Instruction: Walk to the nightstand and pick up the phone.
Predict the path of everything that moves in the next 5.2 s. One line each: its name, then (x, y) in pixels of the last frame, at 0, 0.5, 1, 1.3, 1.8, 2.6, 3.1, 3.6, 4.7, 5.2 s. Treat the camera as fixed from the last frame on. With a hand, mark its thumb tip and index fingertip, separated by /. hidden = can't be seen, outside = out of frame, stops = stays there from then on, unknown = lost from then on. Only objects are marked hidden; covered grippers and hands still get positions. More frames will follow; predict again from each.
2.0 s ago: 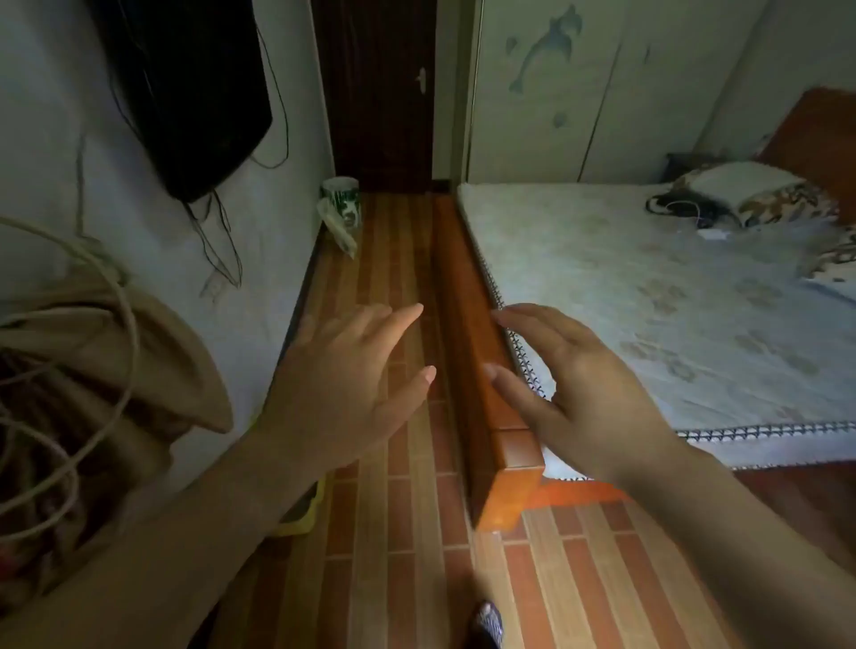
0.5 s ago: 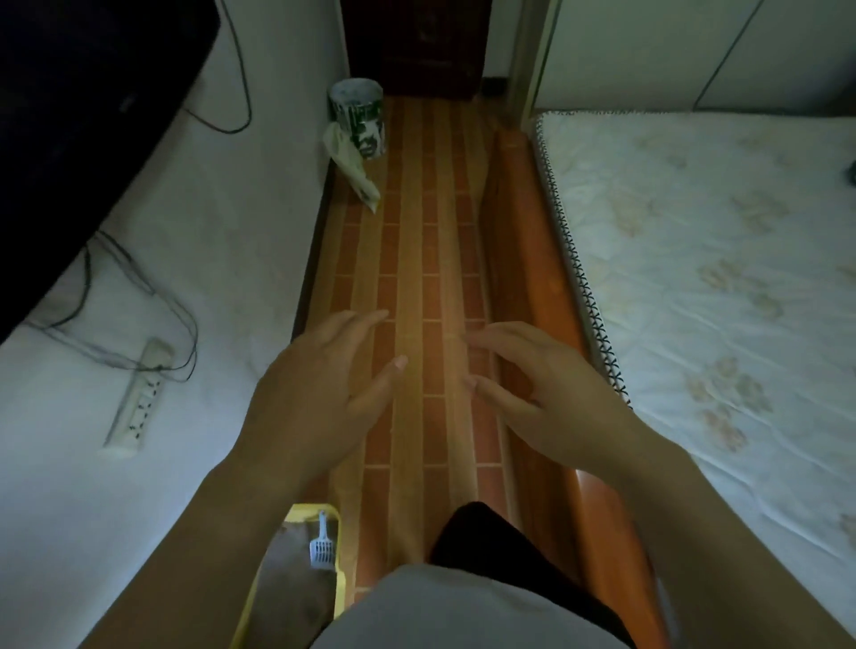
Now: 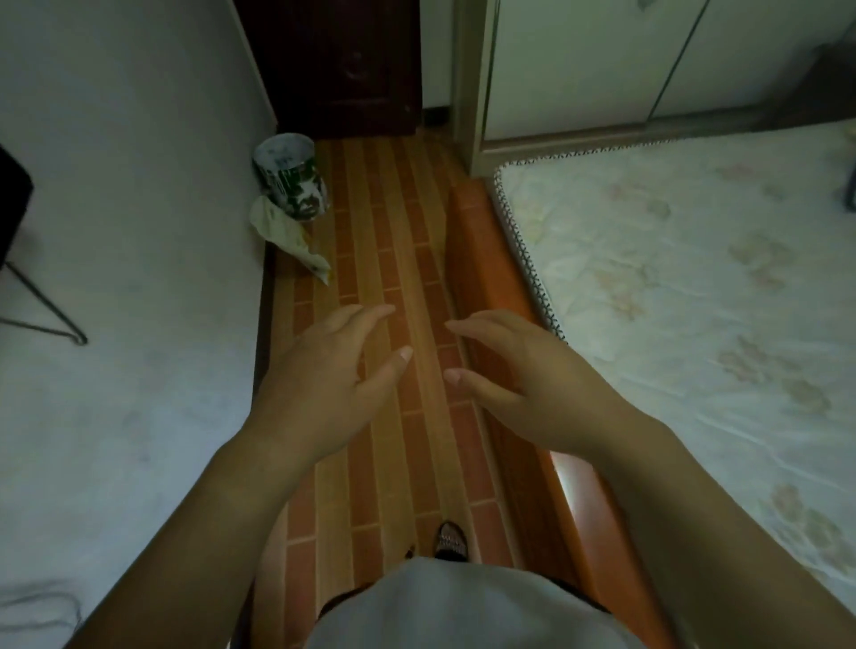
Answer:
left hand: (411, 349)/(397, 298) (329, 101)/(325, 95) (369, 12)/(370, 14) outside outside outside outside outside outside outside
right hand: (447, 370)/(443, 319) (346, 116)/(348, 101) (384, 14)/(392, 12) outside outside outside outside outside outside outside

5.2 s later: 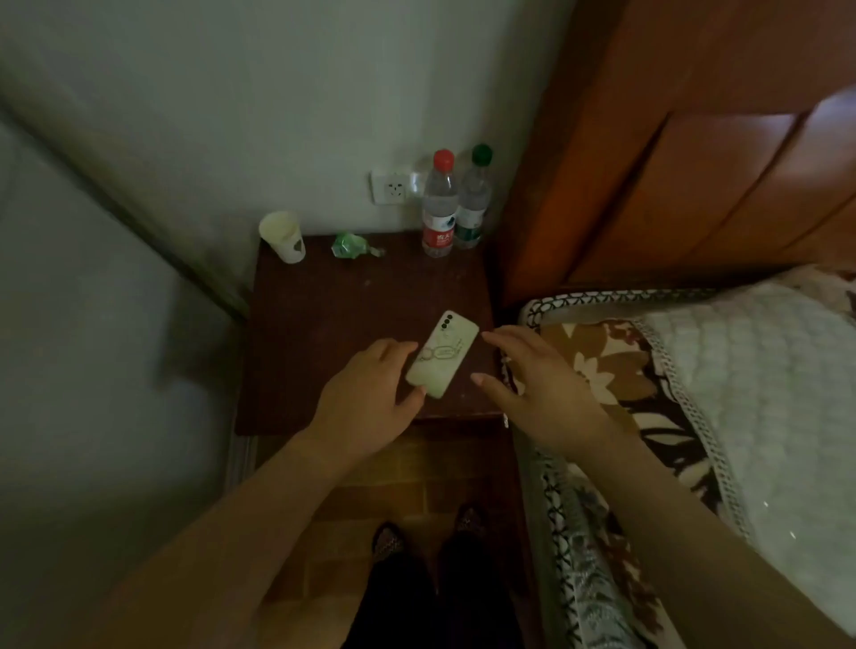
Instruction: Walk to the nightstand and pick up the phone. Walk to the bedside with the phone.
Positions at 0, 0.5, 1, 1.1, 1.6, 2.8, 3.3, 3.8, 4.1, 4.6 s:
phone in pale green case: (443, 353) (448, 345) (431, 347) (426, 350) (416, 358) (421, 390) outside hidden hidden hidden
left hand: (426, 379)/(416, 332) (460, 368)/(434, 333) (430, 380)/(415, 331) (417, 379)/(399, 333) (392, 375)/(361, 339) (369, 412)/(315, 367) outside unknown
right hand: (474, 373)/(484, 327) (468, 348)/(473, 319) (446, 355)/(446, 323) (433, 360)/(431, 326) (421, 380)/(407, 331) (422, 434)/(416, 356) outside unknown

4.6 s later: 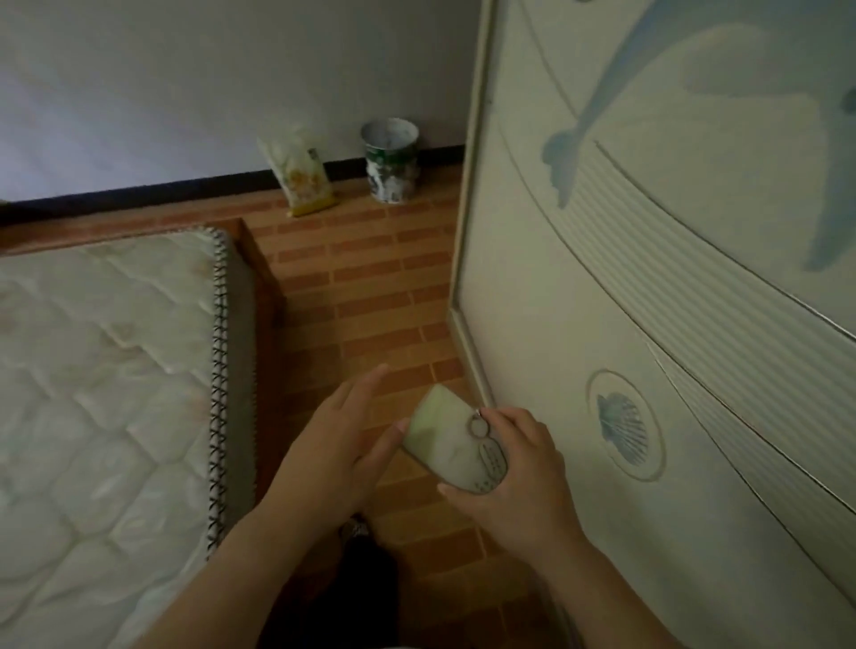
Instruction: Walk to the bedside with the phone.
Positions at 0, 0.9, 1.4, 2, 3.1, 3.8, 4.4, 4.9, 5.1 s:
phone in pale green case: (463, 443) (327, 122) (258, 41) (193, 2) outside outside outside outside outside
left hand: (412, 426)/(394, 357) (279, 102)/(275, 89) (218, 19)/(208, 13) outside outside outside outside outside outside
right hand: (434, 487)/(475, 402) (309, 138)/(338, 108) (250, 52)/(261, 29) (186, 10)/outside outside outside outside outside outside

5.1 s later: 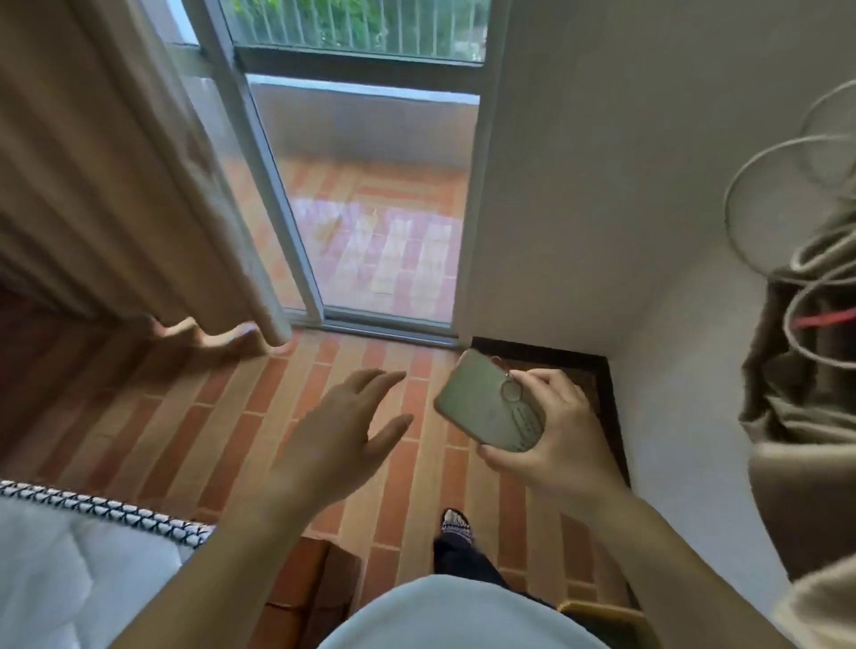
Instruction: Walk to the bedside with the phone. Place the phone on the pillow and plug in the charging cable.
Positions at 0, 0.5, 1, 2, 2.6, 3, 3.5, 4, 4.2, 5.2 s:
phone in pale green case: (495, 405) (250, 239) (60, 151) outside outside outside outside outside outside outside
left hand: (414, 413)/(408, 363) (193, 268)/(171, 254) outside outside outside outside outside outside outside outside
right hand: (474, 449)/(504, 370) (263, 270)/(247, 230) (72, 174)/(55, 142) outside outside outside outside outside outside outside

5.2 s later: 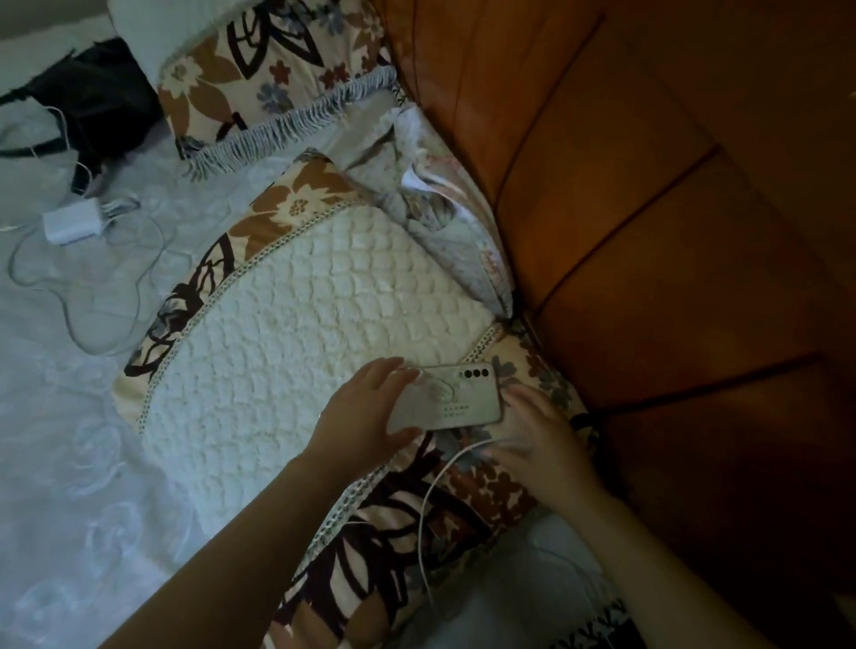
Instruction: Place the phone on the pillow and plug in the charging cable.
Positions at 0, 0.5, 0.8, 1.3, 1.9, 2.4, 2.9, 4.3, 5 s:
phone in pale green case: (443, 397) (405, 387) (355, 413) (370, 429) (374, 426) (376, 426) (356, 434) (336, 475) outside
white charging cable: (423, 515) (423, 515) (421, 524) (415, 511) (425, 493) (476, 496) (443, 515) (459, 554) outside
left hand: (421, 430)/(417, 365) (403, 425)/(373, 369) (376, 451)/(331, 416) (341, 472)/(319, 413) (371, 427)/(378, 374) (384, 396)/(378, 340) (340, 414)/(309, 365) (364, 532)/(369, 426) outside/(307, 591)
right hand: (480, 446)/(498, 383) (476, 448)/(487, 398) (479, 434)/(505, 416) (428, 442)/(442, 428) (467, 408)/(486, 415) (472, 441)/(473, 418) (436, 449)/(429, 414) (418, 476)/(412, 455) (348, 636)/(343, 605)

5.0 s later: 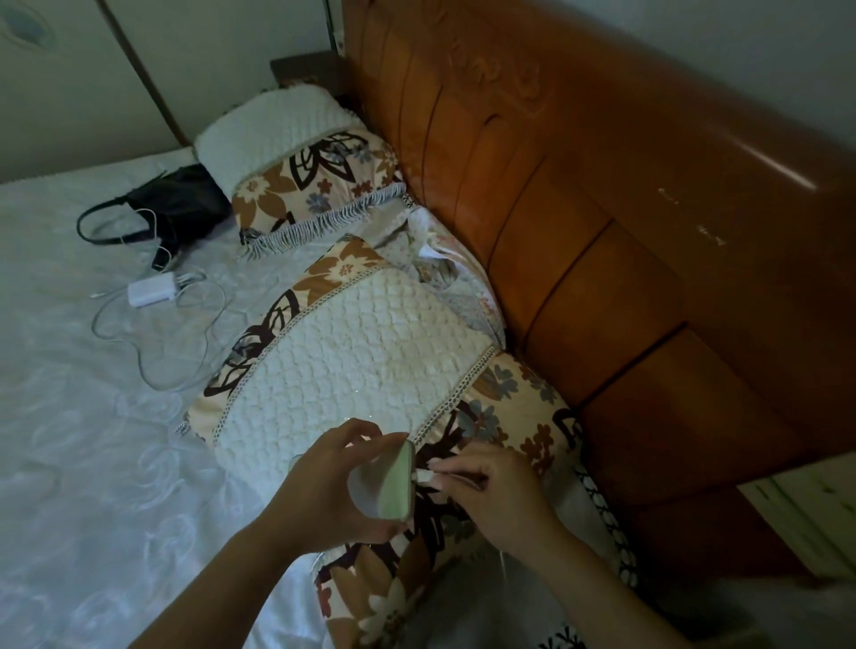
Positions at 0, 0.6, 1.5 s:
phone in pale green case: (374, 482) (365, 514) (377, 465)
white charging cable: (502, 559) (447, 505) (492, 535)
left hand: (404, 537)/(412, 436) (403, 571)/(408, 463) (416, 507)/(418, 423)
right hand: (432, 473)/(427, 460) (423, 498)/(416, 483) (437, 463)/(430, 447)

